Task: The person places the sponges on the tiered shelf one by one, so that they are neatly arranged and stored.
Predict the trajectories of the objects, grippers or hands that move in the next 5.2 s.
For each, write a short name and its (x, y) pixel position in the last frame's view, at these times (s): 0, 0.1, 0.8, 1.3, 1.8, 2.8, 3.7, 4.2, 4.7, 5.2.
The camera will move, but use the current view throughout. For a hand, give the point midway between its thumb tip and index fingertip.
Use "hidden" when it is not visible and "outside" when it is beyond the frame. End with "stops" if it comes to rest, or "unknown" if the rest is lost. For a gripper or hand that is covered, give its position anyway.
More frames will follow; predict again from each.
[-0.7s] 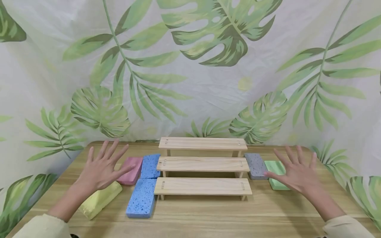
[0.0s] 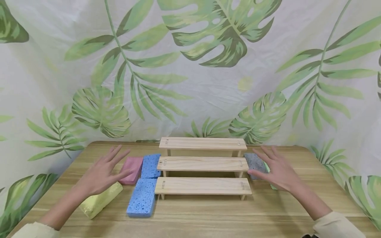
yellow sponge: (101, 200) (101, 200) (101, 200) (102, 198) (102, 197) (113, 184) (129, 170) (134, 158) (143, 152) (157, 150)
left hand: (124, 159) (122, 160) (110, 181) (109, 186) (107, 186) (119, 179) (130, 167) (132, 158) (141, 152) (154, 150)
right hand: (243, 159) (241, 159) (234, 161) stops

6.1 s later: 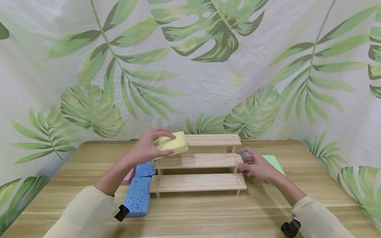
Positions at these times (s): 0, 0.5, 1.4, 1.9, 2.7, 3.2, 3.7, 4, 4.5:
yellow sponge: (171, 144) (182, 143) (197, 139) (205, 136) (215, 135) stops
left hand: (168, 145) (178, 143) (193, 140) (201, 137) (210, 137) (211, 137) (211, 137) (211, 137) (200, 133)

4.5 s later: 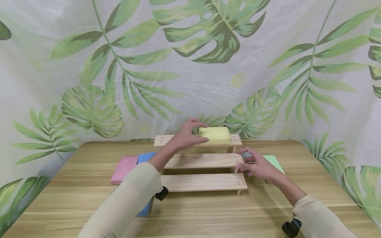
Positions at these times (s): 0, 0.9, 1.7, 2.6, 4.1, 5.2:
pink sponge: (124, 169) (124, 169) (124, 169) (125, 169) (125, 165) (124, 155)
left hand: (201, 133) (165, 135) (130, 152) (121, 167) (118, 167) (116, 159)

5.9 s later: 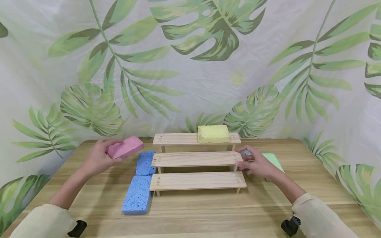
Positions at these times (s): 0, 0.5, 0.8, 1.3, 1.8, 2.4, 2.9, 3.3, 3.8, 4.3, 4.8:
pink sponge: (125, 148) (128, 141) (132, 136) (146, 132) (160, 134) (171, 134) (177, 135) stops
left hand: (118, 150) (118, 145) (122, 141) (134, 138) (146, 139) (158, 138) (163, 138) (165, 138) (166, 138) (166, 138) (162, 136)

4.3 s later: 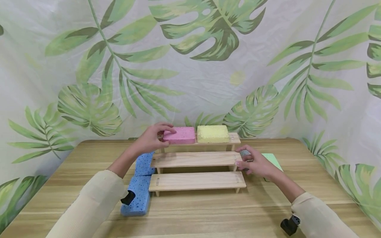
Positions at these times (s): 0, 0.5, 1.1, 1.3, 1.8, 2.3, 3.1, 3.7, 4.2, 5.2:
blue sponge: (145, 164) (145, 164) (145, 164) (145, 164) (145, 164) (144, 164) (138, 164) (136, 164) (134, 167) (127, 161)
left hand: (166, 138) (161, 136) (142, 144) (138, 152) (136, 163) (134, 166) (128, 165) (125, 163) (122, 166) (117, 162)

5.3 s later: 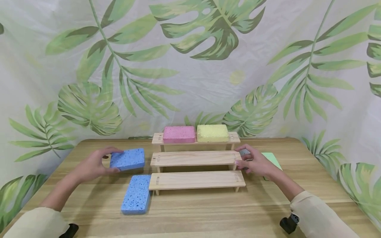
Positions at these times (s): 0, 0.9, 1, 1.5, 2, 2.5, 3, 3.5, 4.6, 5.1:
blue sponge: (127, 159) (131, 158) (133, 158) (140, 159) (149, 160) (160, 158) (167, 157) (171, 159) (189, 161) (196, 161)
left hand: (117, 160) (120, 159) (121, 159) (128, 160) (137, 161) (148, 159) (154, 158) (159, 160) (176, 162) (182, 163)

